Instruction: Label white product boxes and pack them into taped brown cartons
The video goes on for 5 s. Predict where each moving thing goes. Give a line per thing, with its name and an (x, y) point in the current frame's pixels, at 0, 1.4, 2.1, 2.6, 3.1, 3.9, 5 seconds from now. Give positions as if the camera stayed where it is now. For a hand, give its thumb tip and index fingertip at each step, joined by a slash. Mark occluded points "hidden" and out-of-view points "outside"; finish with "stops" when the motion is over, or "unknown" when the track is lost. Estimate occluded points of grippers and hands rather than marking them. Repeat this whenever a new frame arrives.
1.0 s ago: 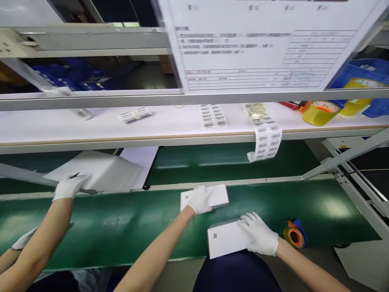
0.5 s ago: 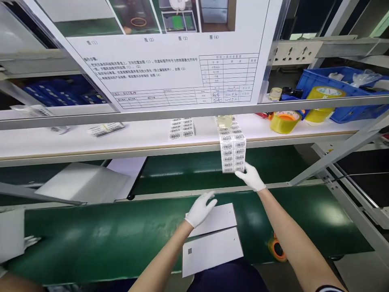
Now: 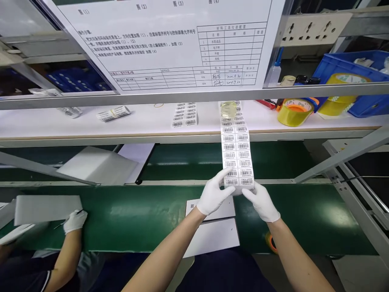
long barcode label strip: (236, 150) (231, 160) (231, 160) (231, 160) (231, 160) (231, 160) (234, 146)
left hand: (235, 188)/(232, 167) (183, 248)/(181, 225) (181, 251)/(183, 225) (181, 251)/(184, 225) (181, 251)/(184, 225) (191, 198)/(189, 184) (234, 178)/(235, 163)
right hand: (243, 189)/(239, 180) (196, 237)/(197, 240) (192, 239)/(192, 240) (192, 239)/(193, 239) (193, 240)/(196, 239) (242, 194)/(242, 190) (250, 189)/(248, 183)

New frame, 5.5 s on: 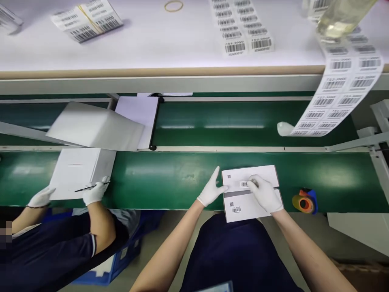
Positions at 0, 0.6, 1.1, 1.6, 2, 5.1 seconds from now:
barcode sticker: (244, 184) (232, 180) (231, 180) (231, 181) hidden hidden
left hand: (228, 187)/(219, 166) (226, 189)/(221, 168) (227, 188)/(220, 168) (226, 189)/(221, 168) (227, 189)/(222, 169) outside
right hand: (250, 182)/(249, 185) (235, 178)/(234, 179) (236, 178)/(234, 179) (235, 179)/(235, 180) (220, 166)/(225, 155) unknown

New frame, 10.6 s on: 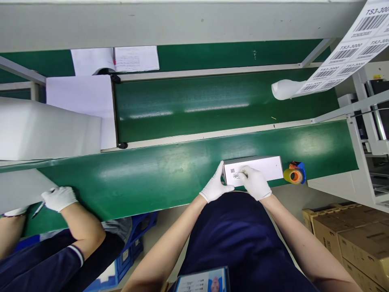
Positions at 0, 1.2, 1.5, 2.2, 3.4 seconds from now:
white product box: (253, 171) (258, 174) (259, 173) (294, 195) (294, 195)
long barcode label strip: (349, 53) (349, 53) (349, 53) (349, 53) outside
left hand: (234, 188)/(221, 162) (234, 190)/(231, 192) (216, 160)/(214, 158) (260, 154)/(252, 153) outside
right hand: (241, 174)/(240, 173) (277, 156)/(274, 152) (276, 156)/(272, 153) (312, 145)/(305, 139) outside

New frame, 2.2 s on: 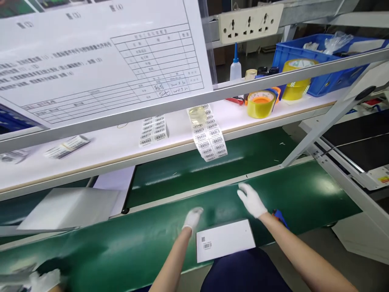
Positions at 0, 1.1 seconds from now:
long barcode label strip: (208, 140) (212, 147)
left hand: (207, 204)/(207, 204) (223, 172)/(221, 163)
right hand: (239, 191)/(238, 186) (238, 169)/(230, 165)

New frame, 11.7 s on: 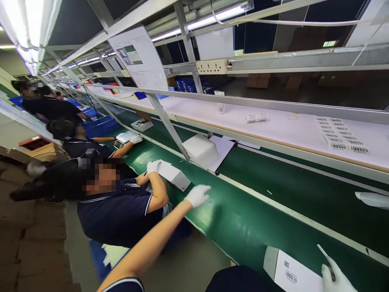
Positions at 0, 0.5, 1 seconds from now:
white product box: (174, 176) (242, 202) (325, 257)
barcode sticker: (322, 251) (344, 266) (372, 287)
left hand: (209, 199)/(211, 191) (243, 212)/(250, 194) (324, 268)/(325, 247)
right hand: (322, 265)/(327, 259) (351, 287)/(346, 273) outside/(368, 285)

